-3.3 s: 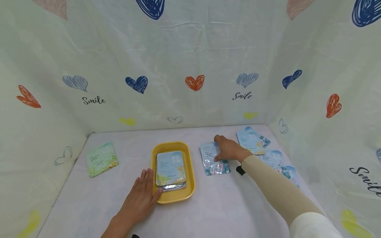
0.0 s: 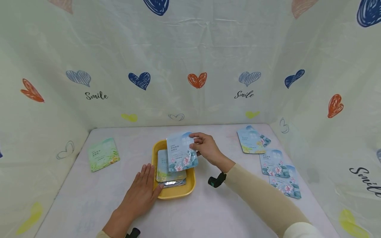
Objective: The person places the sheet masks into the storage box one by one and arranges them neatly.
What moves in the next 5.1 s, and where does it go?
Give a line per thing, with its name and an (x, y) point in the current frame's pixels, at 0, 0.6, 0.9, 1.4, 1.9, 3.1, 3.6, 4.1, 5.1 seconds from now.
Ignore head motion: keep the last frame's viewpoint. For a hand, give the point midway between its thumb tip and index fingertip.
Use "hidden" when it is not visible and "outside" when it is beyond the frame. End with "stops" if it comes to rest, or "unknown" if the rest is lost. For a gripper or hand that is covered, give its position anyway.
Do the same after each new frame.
blue lotus-print sheet mask: (182, 152) (169, 161) (169, 162) (169, 163) stops
blue and yellow sheet mask: (251, 141) (251, 141) (251, 141) (251, 141) (251, 141) (250, 141) (238, 144) (218, 154) (214, 159)
right hand: (187, 142) (173, 150) (172, 152) (173, 153) (187, 146) (241, 145) (226, 149) (206, 163) (214, 154)

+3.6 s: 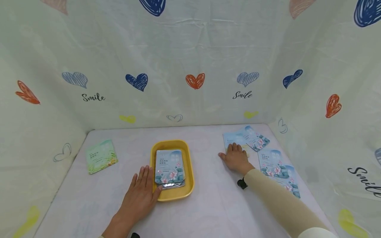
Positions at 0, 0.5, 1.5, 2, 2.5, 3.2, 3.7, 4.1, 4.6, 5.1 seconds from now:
blue and yellow sheet mask: (236, 145) (216, 155) (213, 160) (212, 160) (213, 154) (216, 154) (213, 156) (212, 151) (205, 144) (184, 152)
right hand: (225, 150) (205, 164) (213, 155) (214, 157) (214, 148) (217, 142) (217, 145) (217, 139) (211, 133) (190, 140)

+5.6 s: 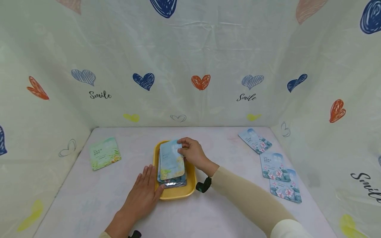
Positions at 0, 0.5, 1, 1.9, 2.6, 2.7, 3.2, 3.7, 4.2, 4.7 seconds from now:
blue lotus-print sheet mask: (255, 141) (255, 141) (255, 141) (255, 141) (255, 141) (255, 141) (253, 141) (222, 149) (212, 160) (211, 166)
right hand: (175, 147) (173, 151) (175, 152) (193, 145) (240, 140) (244, 141) (244, 146) (215, 160) (203, 173) (206, 162)

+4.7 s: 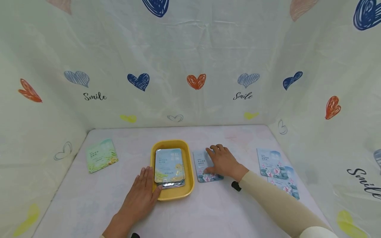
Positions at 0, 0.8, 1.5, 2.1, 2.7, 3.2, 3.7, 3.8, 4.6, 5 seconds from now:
blue lotus-print sheet mask: (208, 165) (211, 164) (215, 156) (217, 154) (217, 154) (214, 155) (213, 153) (213, 151) (200, 146) (186, 151)
right hand: (204, 162) (210, 161) (217, 150) (218, 145) (218, 144) (216, 148) (217, 144) (217, 143) (204, 137) (190, 142)

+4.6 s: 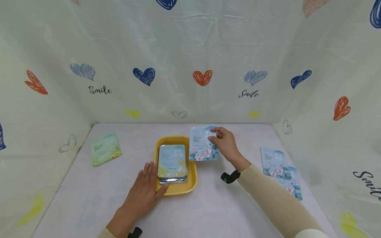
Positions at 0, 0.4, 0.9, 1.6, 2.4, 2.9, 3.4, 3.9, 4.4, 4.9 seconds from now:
blue lotus-print sheet mask: (204, 143) (190, 148) (174, 156) (171, 158) (173, 161) stops
blue lotus-print sheet mask: (276, 163) (276, 163) (276, 163) (276, 163) (276, 163) (276, 163) (276, 163) (275, 163) (262, 160) (233, 157)
right hand: (208, 135) (194, 139) (178, 146) (175, 149) (181, 146) (203, 144) (250, 150) (268, 163) (254, 161) (223, 159)

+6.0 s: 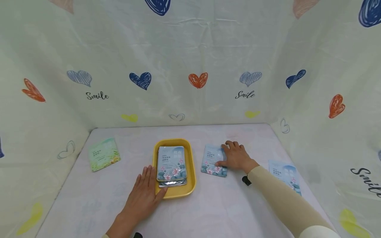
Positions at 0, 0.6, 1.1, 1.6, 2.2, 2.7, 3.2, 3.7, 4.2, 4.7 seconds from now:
blue lotus-print sheet mask: (215, 161) (214, 162) (211, 157) (211, 156) (209, 159) (211, 154) (211, 145) (195, 142) (178, 153) (173, 161)
right hand: (217, 156) (217, 158) (211, 148) (212, 145) (210, 151) (214, 145) (213, 135) (198, 131) (180, 142) (176, 150)

